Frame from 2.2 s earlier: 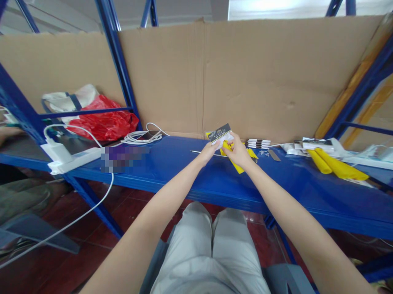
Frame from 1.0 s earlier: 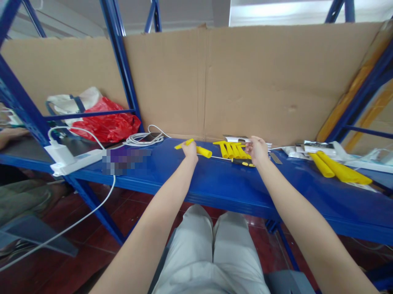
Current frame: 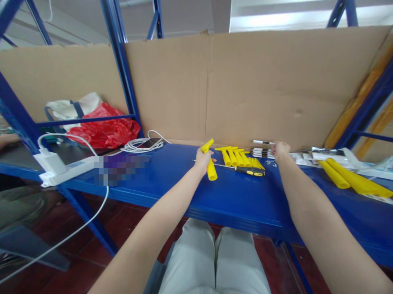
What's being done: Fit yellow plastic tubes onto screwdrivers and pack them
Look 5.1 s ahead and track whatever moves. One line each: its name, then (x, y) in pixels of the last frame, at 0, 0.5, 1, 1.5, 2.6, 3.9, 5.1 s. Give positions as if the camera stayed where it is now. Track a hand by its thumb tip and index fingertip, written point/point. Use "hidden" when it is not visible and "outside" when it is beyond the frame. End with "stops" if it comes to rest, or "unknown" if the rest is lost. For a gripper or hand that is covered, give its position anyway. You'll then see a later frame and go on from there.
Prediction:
black and yellow screwdriver: (237, 169) (237, 169) (237, 169) (237, 169) (254, 154) (260, 152) (260, 151)
left hand: (213, 152)/(209, 146) (215, 153)/(211, 147) (215, 154)/(211, 148) (216, 161)/(217, 158) (210, 157)/(211, 155) (212, 156)/(214, 154) (214, 164)/(213, 158)
right hand: (273, 143)/(275, 142) (273, 148)/(275, 143) (285, 141)/(288, 134) (252, 159)/(252, 159) (267, 151)/(264, 146) (277, 151)/(275, 145) (279, 138)/(282, 141)

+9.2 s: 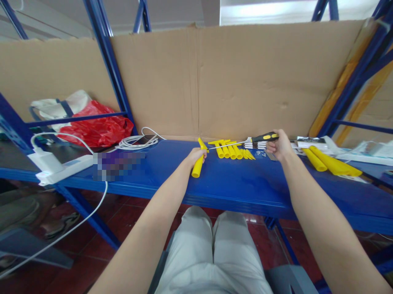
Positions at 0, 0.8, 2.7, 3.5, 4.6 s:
right hand: (273, 124)/(273, 136) (270, 128)/(274, 137) (266, 130)/(271, 132) (273, 127)/(270, 131) (271, 126)/(273, 128)

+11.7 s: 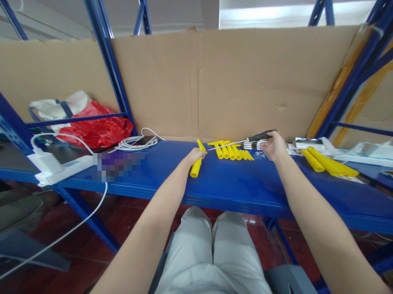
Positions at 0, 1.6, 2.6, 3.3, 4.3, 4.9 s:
yellow plastic T-shaped tube: (198, 160) (198, 161) (198, 161) (199, 159) (211, 163) (212, 163)
black and yellow screwdriver: (244, 140) (246, 142) (245, 142) (244, 143) (221, 160) (221, 160)
left hand: (204, 157)/(205, 155) (204, 157)/(205, 155) (204, 157)/(205, 155) (203, 154)/(204, 152) (219, 159)/(219, 156) (221, 161)/(221, 159)
right hand: (265, 132)/(268, 133) (268, 126)/(267, 134) (266, 127)/(268, 135) (265, 128)/(266, 135) (227, 155)/(226, 154) (229, 152)/(228, 154)

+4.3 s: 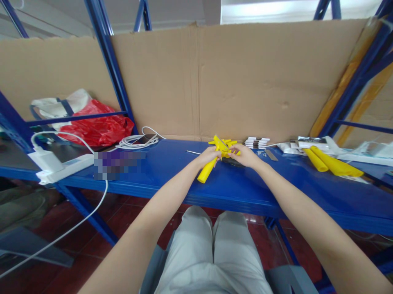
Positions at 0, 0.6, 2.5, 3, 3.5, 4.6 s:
yellow plastic T-shaped tube: (212, 162) (213, 162) (258, 154) (251, 154) (206, 147) (202, 155)
left hand: (220, 158)/(220, 155) (222, 160)/(222, 158) (263, 152)/(264, 148) (256, 151)/(258, 146) (213, 142)/(213, 137) (208, 149)/(204, 140)
right hand: (228, 155)/(227, 153) (230, 151)/(229, 153) (278, 147)/(274, 147) (268, 153)/(265, 152) (264, 158)/(259, 155) (262, 155)/(257, 154)

